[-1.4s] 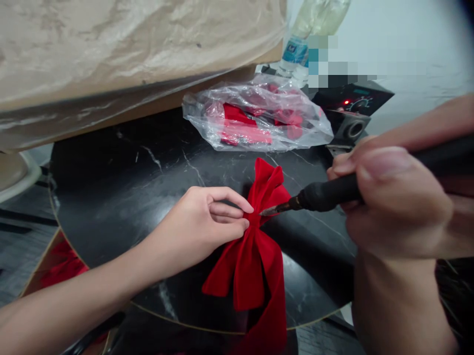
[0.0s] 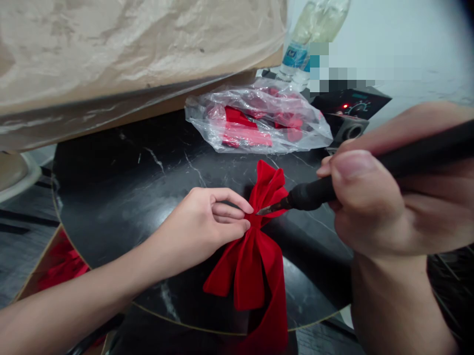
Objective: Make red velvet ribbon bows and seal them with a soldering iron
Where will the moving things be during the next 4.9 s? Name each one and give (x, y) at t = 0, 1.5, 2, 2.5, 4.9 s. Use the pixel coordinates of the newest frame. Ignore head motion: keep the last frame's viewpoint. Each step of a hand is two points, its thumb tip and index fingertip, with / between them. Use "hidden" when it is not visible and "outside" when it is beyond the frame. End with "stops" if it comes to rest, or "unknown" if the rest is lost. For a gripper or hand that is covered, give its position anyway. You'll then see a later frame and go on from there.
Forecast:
black soldering iron: (344, 184) hidden hidden (333, 203) (394, 138)
left hand: (253, 225)/(252, 216) (249, 228)/(249, 216) (250, 226)/(238, 204) (251, 226)/(238, 204) (254, 222)/(236, 199)

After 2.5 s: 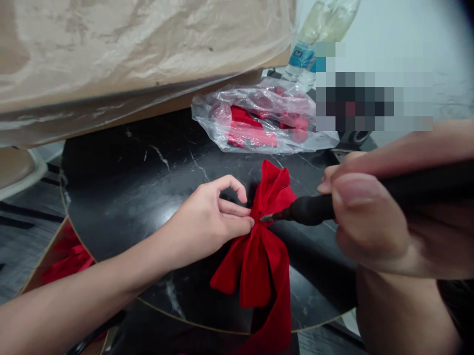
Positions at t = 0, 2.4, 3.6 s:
red velvet bow: (258, 219) (263, 215) (232, 241)
black soldering iron: (344, 204) (401, 141) (378, 143)
left hand: (257, 226)/(244, 204) (261, 222)/(242, 199) (229, 248)/(211, 211)
right hand: (332, 170)/(337, 182) (411, 133)/(412, 131) (376, 144)/(375, 161)

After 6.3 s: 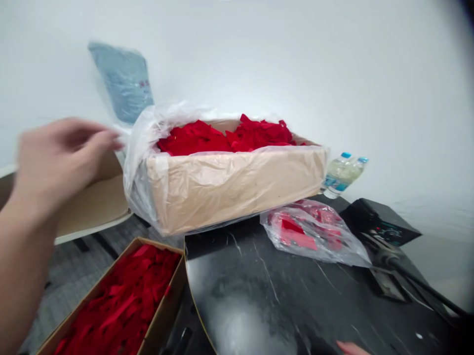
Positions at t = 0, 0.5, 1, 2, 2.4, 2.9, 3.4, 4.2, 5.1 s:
red velvet bow: hidden hidden (282, 86) outside (308, 344) (279, 303) (290, 295) stops
short red velvet strip: hidden hidden hidden hidden hidden (295, 229) (329, 265) (320, 267) (316, 272)

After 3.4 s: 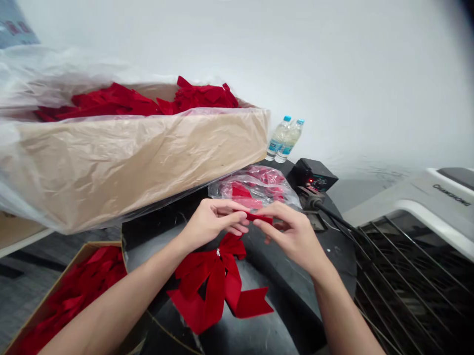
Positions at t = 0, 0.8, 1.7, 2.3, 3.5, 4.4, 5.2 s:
red velvet bow: (218, 253) (218, 253) (218, 253) (218, 253) (219, 260) (245, 306) (262, 288)
short red velvet strip: (254, 217) (250, 221) (248, 226) (249, 230) (230, 269) (272, 299) (263, 285)
left hand: (248, 216)/(251, 212) (249, 223)/(245, 211) (247, 231)/(246, 223) (245, 231)/(251, 230) (222, 266)/(218, 260) (251, 306)/(256, 310) (265, 283)/(254, 291)
right hand: (257, 222)/(252, 216) (255, 224)/(265, 228) (251, 228)/(248, 231) (249, 235)/(246, 236) (236, 277)/(236, 284) (288, 312)/(301, 323) (266, 303)/(264, 319)

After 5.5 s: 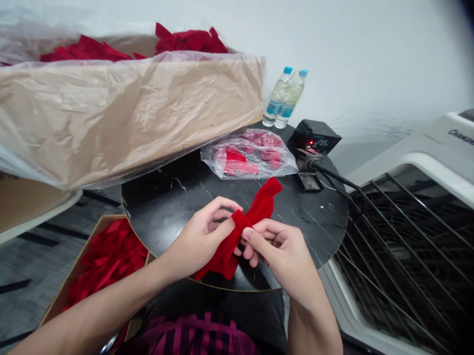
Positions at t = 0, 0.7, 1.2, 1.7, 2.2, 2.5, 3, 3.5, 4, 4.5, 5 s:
red velvet bow: (242, 225) (239, 224) (240, 224) (244, 224) (248, 223) (247, 219) (245, 222) (245, 218) (243, 217) (252, 224) (250, 225)
short red velvet strip: (242, 222) (239, 223) (242, 222) (246, 222) (250, 221) (249, 218) (246, 221) (246, 218) (244, 216) (254, 224) (251, 225)
left hand: (244, 221)/(243, 219) (241, 219)/(230, 226) (239, 213)/(234, 224) (243, 212)/(238, 224) (247, 213)/(242, 218) (249, 216)/(236, 217) (241, 213)/(234, 221) (242, 216)/(237, 213) (241, 214)/(235, 208) (247, 218)/(241, 211) (247, 219)/(248, 221)
right hand: (242, 228)/(246, 245) (244, 232)/(241, 239) (247, 230)/(244, 240) (251, 233)/(254, 243) (255, 233)/(257, 239) (252, 227)/(253, 230) (249, 228)/(254, 232) (251, 224)/(257, 228) (250, 224)/(254, 226) (255, 230)/(264, 233) (253, 229)/(261, 233)

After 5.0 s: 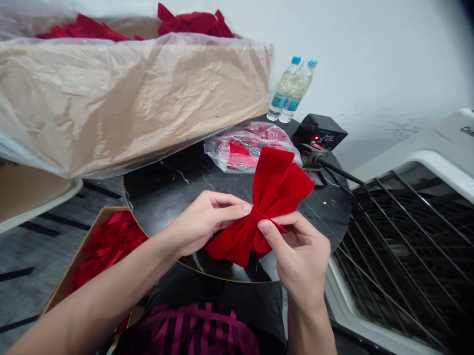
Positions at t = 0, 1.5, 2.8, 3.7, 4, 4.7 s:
red velvet bow: (256, 217) (248, 251) (235, 235) (242, 250) (246, 250) (244, 245)
short red velvet strip: (258, 217) hidden (244, 242) (245, 256) (248, 259) hidden
left hand: (254, 210)/(255, 213) (251, 251)/(236, 255) (239, 233)/(229, 238) (244, 243)/(234, 249) (256, 255)/(242, 241) (255, 257)/(236, 224)
right hand: (260, 221)/(267, 225) (277, 282)/(266, 285) (263, 249)/(250, 236) (277, 278)/(251, 264) (283, 285)/(254, 269) (260, 263)/(247, 253)

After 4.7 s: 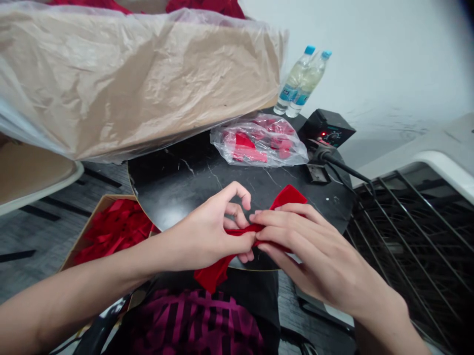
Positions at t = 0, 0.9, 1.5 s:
red velvet bow: (253, 232) (258, 220) (257, 228)
left hand: (265, 243)/(246, 212) (260, 214)/(239, 204) (273, 235)/(241, 205)

